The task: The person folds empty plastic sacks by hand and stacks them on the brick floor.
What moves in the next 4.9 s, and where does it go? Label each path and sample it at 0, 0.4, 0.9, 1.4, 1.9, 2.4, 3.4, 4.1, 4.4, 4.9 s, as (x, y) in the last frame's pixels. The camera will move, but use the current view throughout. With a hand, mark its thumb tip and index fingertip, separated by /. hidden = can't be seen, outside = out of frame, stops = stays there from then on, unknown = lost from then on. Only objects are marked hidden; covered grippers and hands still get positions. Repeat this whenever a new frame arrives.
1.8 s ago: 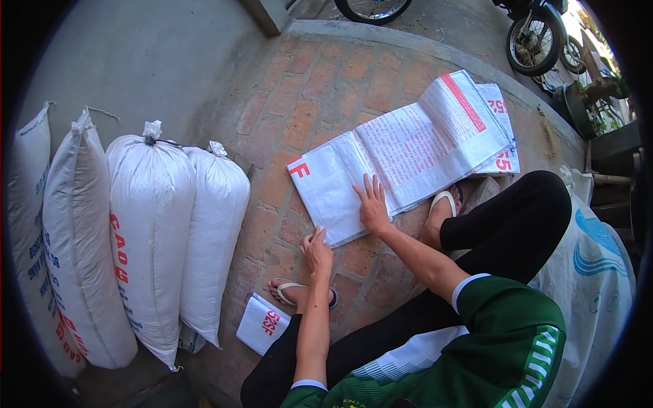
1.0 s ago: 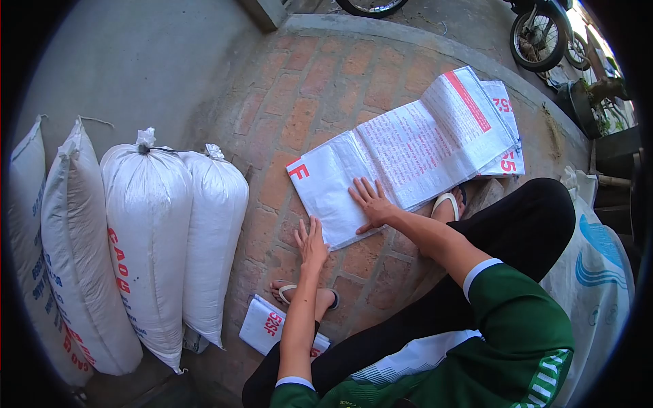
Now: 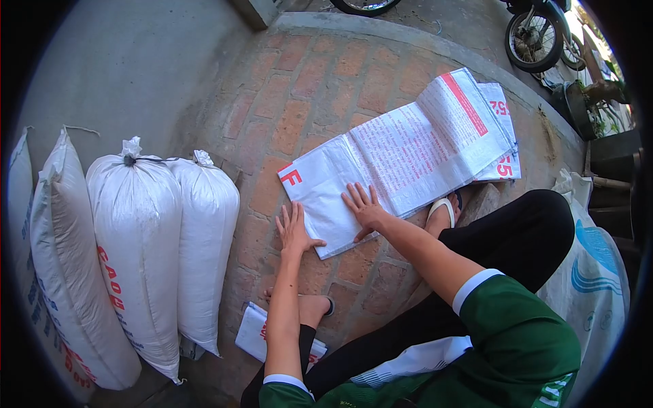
white woven plastic sack with red print: (396, 159) (395, 159) (397, 158) (393, 158) (394, 158) (400, 159) (403, 163) (404, 167) (392, 171) (390, 176)
left hand: (324, 246)/(297, 203) (320, 232)/(292, 195) (316, 212)/(285, 181) (311, 203)/(281, 175) unknown

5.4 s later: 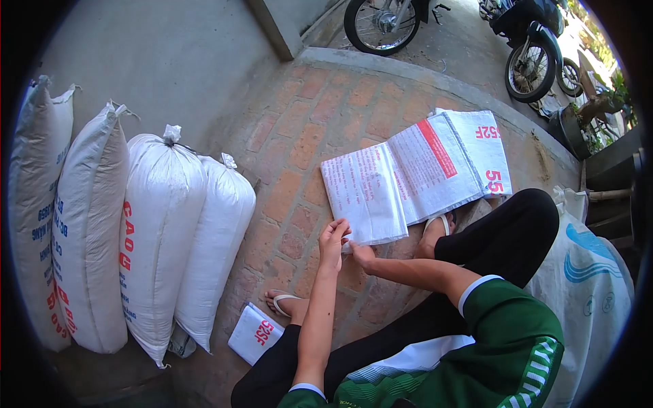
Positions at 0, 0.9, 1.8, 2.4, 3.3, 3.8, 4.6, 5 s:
white woven plastic sack with red print: (400, 184) (368, 199) stops
left hand: (346, 223)/(345, 220) (317, 241)/(301, 239) (334, 244)/(317, 235) (334, 245)/(318, 236) (341, 252)/(321, 238) (342, 253)/(322, 240) (342, 254)/(323, 241) (337, 248)/(316, 237)
right hand: (350, 240)/(351, 245) (336, 259)/(340, 272) (339, 262)/(341, 272) (333, 275)/(332, 282) (364, 231)/(364, 209) unknown

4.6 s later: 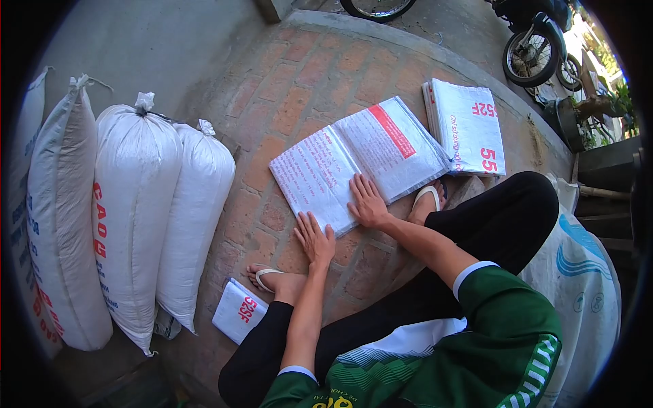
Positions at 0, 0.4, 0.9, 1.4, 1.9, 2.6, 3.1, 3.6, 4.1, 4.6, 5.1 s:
left hand: (328, 226)/(308, 212) (323, 220)/(300, 208) (309, 205)/(289, 194) (301, 194)/(283, 183) (295, 184)/(278, 174) (292, 173)/(273, 165) (292, 172)/(271, 162) (295, 176)/(274, 167) (314, 210)/(294, 200) (342, 213)/(324, 199) (341, 216)/(324, 199)

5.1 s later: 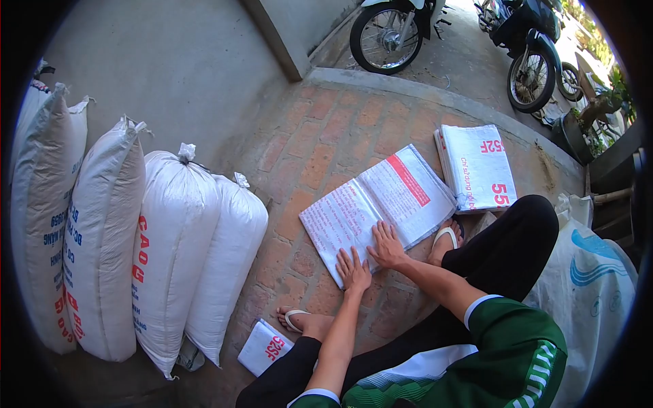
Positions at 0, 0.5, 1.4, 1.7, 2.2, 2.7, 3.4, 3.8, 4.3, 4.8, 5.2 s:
right hand: (369, 248)/(376, 225) (366, 244)/(374, 220) (360, 240)/(369, 215) (357, 235)/(364, 208) (354, 229)/(359, 202) (349, 220)/(354, 193) (341, 209)/(350, 185) (340, 209)/(349, 185) (357, 232)/(365, 207) (368, 251)/(374, 225) (372, 256)/(376, 230)

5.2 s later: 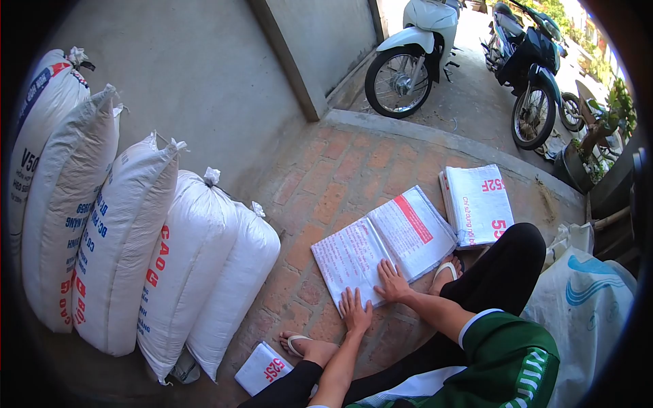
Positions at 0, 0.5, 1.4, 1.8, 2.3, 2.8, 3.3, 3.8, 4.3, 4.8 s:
left hand: (370, 302)/(357, 288) (361, 304)/(349, 292) (334, 290)/(326, 287) (332, 287)/(330, 286) (319, 278)/(320, 278) (329, 263)/(327, 262) (342, 259)/(339, 259) (363, 258)/(360, 257) (361, 263)/(360, 259) (348, 267)/(352, 263)

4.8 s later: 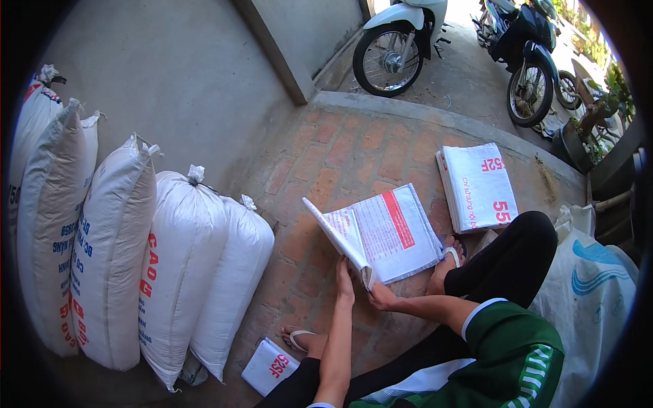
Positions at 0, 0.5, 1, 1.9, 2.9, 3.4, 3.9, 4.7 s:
white woven plastic sack with red print: (373, 237) (376, 236) (375, 236) (378, 234) (377, 241) (338, 234) (354, 235) (351, 242)
left hand: (345, 258)/(349, 254) (353, 258)/(355, 254) (352, 264)/(357, 260) (359, 263)/(360, 258) (347, 268)/(357, 268) (340, 269)/(349, 263) (347, 274)/(349, 271) (334, 263)/(334, 263)
right hand: (369, 292)/(360, 276) (365, 290)/(361, 282) (368, 292)/(362, 282) (370, 275)/(372, 276) (354, 274)/(357, 282) (347, 267)/(350, 264) (355, 276)/(360, 281) (372, 256)/(387, 264)

